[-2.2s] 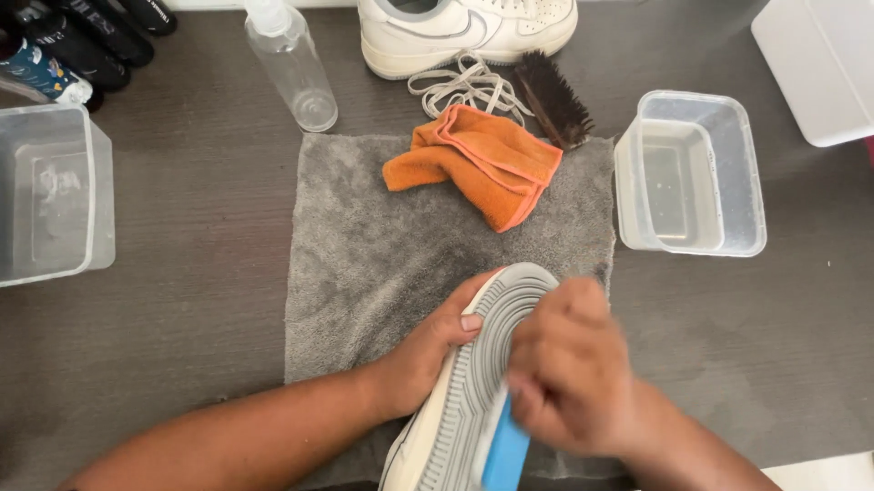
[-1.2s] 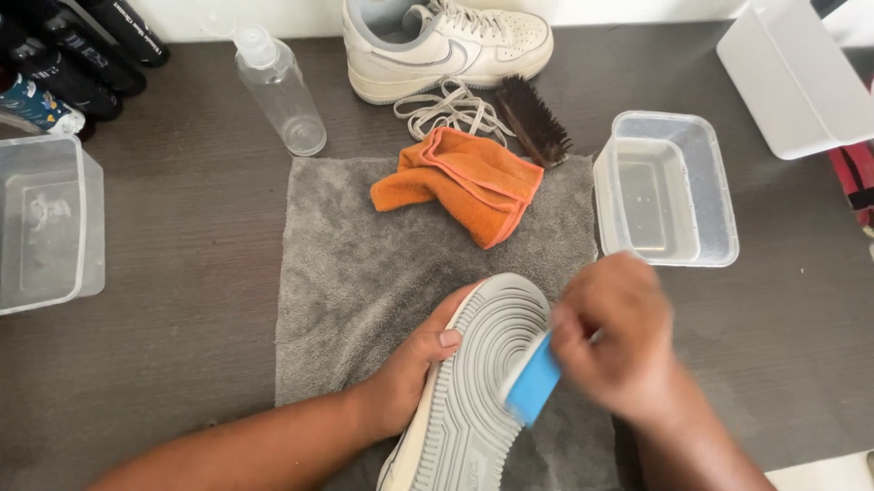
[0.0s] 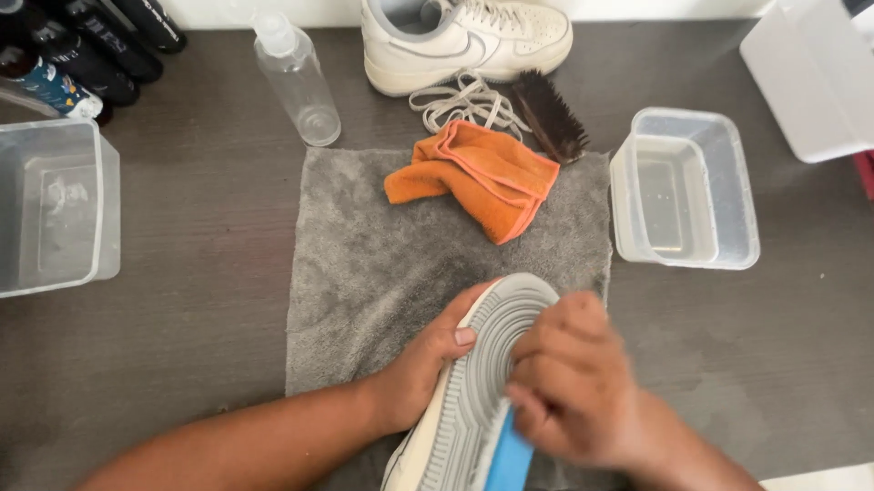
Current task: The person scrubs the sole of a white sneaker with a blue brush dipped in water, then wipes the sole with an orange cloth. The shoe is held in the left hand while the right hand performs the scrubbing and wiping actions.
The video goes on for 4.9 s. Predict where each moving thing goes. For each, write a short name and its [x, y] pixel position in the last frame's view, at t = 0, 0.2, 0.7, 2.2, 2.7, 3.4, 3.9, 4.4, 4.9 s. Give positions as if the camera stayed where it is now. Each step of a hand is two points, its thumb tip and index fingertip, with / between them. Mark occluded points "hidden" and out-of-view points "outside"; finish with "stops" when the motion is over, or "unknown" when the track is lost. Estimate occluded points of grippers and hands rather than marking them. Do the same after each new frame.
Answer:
white sneaker with gray sole: [467, 402] [478, 405] [461, 406] [478, 402] [450, 400] [447, 415] [478, 409] [471, 419] [482, 411]
blue scrub brush with red grip: [511, 450] [546, 351] [501, 457] [524, 347] [492, 401] [482, 400] [499, 322] [493, 366] [522, 345]
left hand: [473, 334]/[510, 285] [475, 335]/[510, 285] [475, 324]/[510, 283] [468, 307]/[509, 286] [454, 305]/[496, 277] [460, 304]/[507, 279] [467, 310]/[507, 282] stops
right hand: [510, 392]/[522, 384] [571, 285]/[577, 310] [488, 409]/[503, 395] [527, 286]/[547, 306] [487, 328]/[522, 336] [467, 340]/[494, 336] [502, 255]/[534, 276] [494, 292]/[513, 304] [504, 272]/[551, 291]

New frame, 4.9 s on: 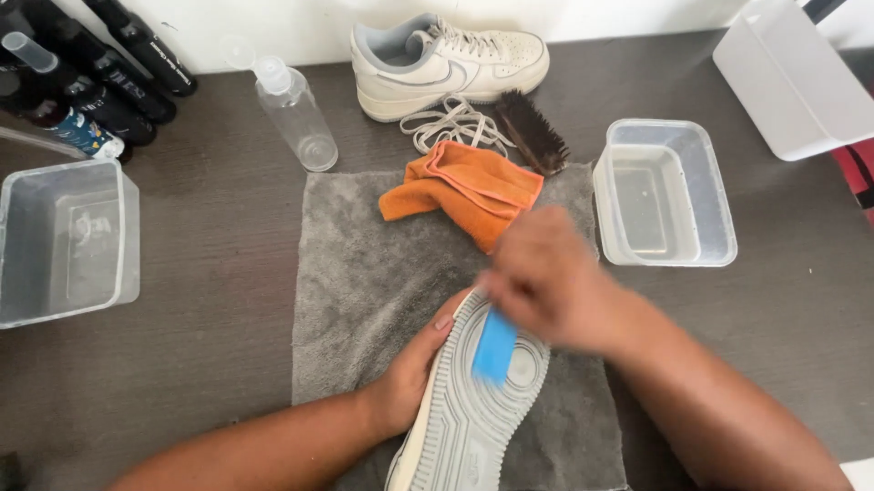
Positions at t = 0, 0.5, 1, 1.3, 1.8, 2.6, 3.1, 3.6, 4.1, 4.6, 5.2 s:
white sneaker with gray sole: [470, 409] [463, 402] [466, 405] [458, 407] [472, 398] [456, 397] [466, 395] [463, 389] [463, 395] stops
blue scrub brush with red grip: [497, 341] [499, 361] [513, 357] [505, 396] [529, 306] [523, 431] [536, 329] [538, 434] [543, 368] [536, 346] [548, 316]
left hand: [447, 316]/[492, 287] [452, 314]/[496, 285] [449, 317]/[493, 287] [449, 317]/[491, 289] [448, 317]/[493, 284] [442, 316]/[487, 285] [435, 323]/[481, 285] [435, 323]/[483, 287] [431, 324]/[473, 285] stops
right hand: [477, 275]/[523, 291] [483, 273]/[529, 303] [480, 292]/[521, 305] [461, 333]/[506, 338] [515, 237]/[553, 260] [472, 369]/[519, 364] [522, 258]/[568, 281] [501, 364]/[542, 362] [513, 298]/[551, 318] [521, 273]/[567, 291] [537, 241]/[580, 266]

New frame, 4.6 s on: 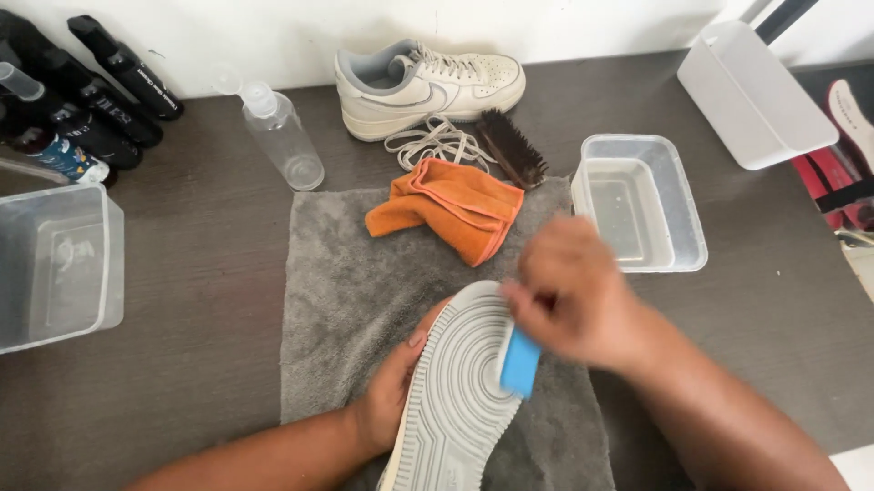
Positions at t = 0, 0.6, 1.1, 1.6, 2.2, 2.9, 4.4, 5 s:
white sneaker with gray sole: [453, 406] [459, 405] [453, 405] [457, 408] [441, 411] [451, 424] [466, 421] [453, 422]
blue scrub brush with red grip: [520, 355] [531, 325] [530, 384] [520, 338] [500, 422] [486, 387] [482, 324] [481, 371]
left hand: [421, 336]/[466, 300] [417, 337]/[462, 298] [421, 334]/[470, 298] [427, 333]/[476, 299] [433, 334]/[481, 300] [444, 332]/[484, 305] stops
right hand: [503, 284]/[548, 300] [517, 253]/[559, 275] [496, 317]/[532, 327] [499, 273]/[544, 292] [470, 333]/[517, 342] [449, 323]/[499, 335] [476, 254]/[519, 281] [456, 307]/[500, 317]

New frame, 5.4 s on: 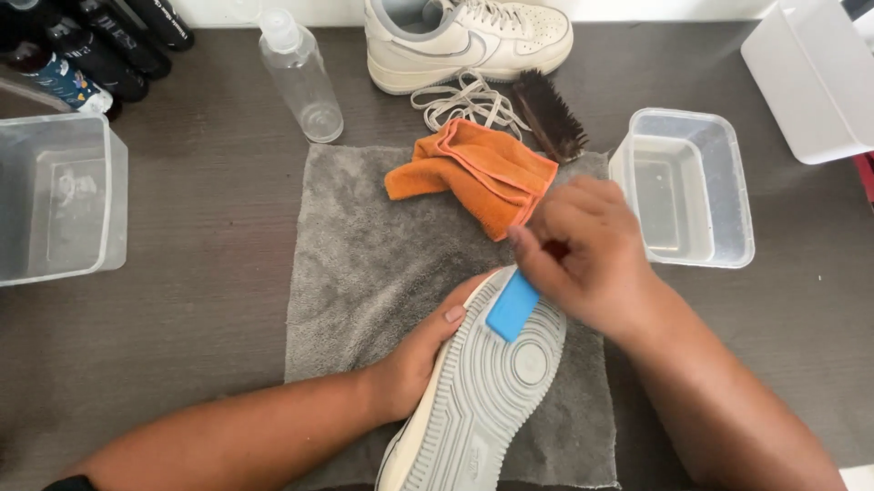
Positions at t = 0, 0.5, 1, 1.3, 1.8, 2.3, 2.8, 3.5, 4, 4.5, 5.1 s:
white sneaker with gray sole: [472, 398] [459, 400] [475, 392] [470, 390] [465, 389] [468, 387] [474, 386] [470, 382] [459, 388] stops
blue scrub brush with red grip: [516, 300] [512, 396] [535, 325] [541, 354] [540, 367] [559, 381] [567, 327] [562, 360] [530, 418] [554, 322] [538, 380]
left hand: [460, 307]/[503, 275] [461, 308]/[507, 274] [457, 306]/[504, 270] [456, 308]/[503, 271] [453, 306]/[504, 270] [450, 308]/[500, 271] [451, 308]/[503, 270] [442, 306]/[495, 268] [443, 304]/[497, 265] stops
right hand: [515, 224]/[559, 255] [477, 330]/[527, 334] [525, 251]/[565, 274] [518, 281]/[557, 299] [522, 287]/[562, 306] [520, 303]/[576, 322] [554, 246]/[604, 272] [553, 274]/[587, 297] [493, 348]/[550, 361] [544, 243]/[587, 270] [504, 303]/[549, 314]

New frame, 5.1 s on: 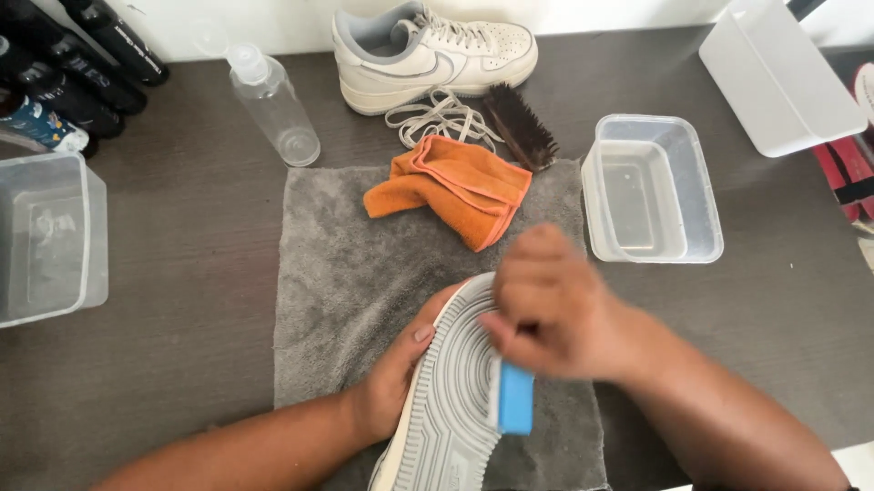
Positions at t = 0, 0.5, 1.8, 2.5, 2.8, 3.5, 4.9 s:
white sneaker with gray sole: [445, 402] [458, 402] [475, 409] [477, 416] [476, 418] [465, 425] [475, 415]
blue scrub brush with red grip: [515, 390] [547, 303] [529, 302] [517, 302] [500, 338] [485, 364] [512, 323]
left hand: [427, 324]/[483, 283] [416, 333]/[469, 285] [446, 335]/[495, 302] [458, 339]/[498, 309] [456, 334]/[498, 303] [459, 327]/[502, 300] [453, 333]/[502, 301]
right hand: [479, 316]/[524, 324] [541, 226]/[586, 252] [514, 233]/[554, 258] [498, 235]/[544, 255] [469, 265]/[527, 280] [457, 287]/[513, 305] [488, 250]/[525, 276]

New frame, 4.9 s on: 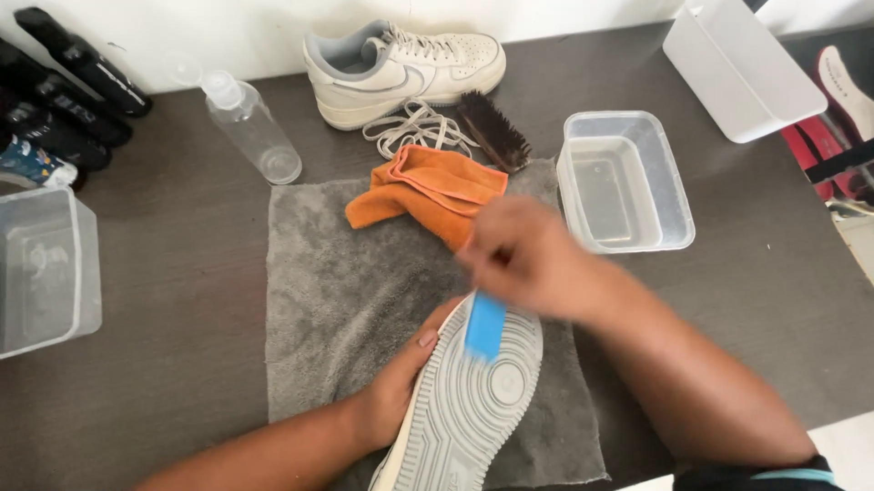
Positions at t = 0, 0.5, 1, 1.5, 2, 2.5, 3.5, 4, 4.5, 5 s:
white sneaker with gray sole: [459, 412] [463, 412] [467, 402] [465, 403] [460, 401] [454, 392] [436, 386] [430, 381] [422, 379] [439, 376]
blue scrub brush with red grip: [486, 319] [476, 335] [500, 311] [494, 313] [506, 300] [519, 289] [527, 287] [561, 283] [582, 266] [559, 258]
left hand: [432, 333]/[481, 300] [439, 329]/[480, 295] [431, 334]/[477, 298] [432, 331]/[483, 295] [423, 334]/[480, 292] [412, 326]/[473, 283] [393, 322]/[452, 279] [382, 313]/[425, 271] [382, 295]/[398, 321] [392, 292]/[424, 295]
right hand: [458, 251]/[496, 273] [452, 260]/[497, 276] [472, 244]/[517, 263] [468, 239]/[519, 259] [482, 233]/[521, 251] [499, 217]/[543, 240] [515, 214]/[559, 236] [547, 200]/[571, 237] [566, 226]/[573, 290] [561, 298]/[560, 287]

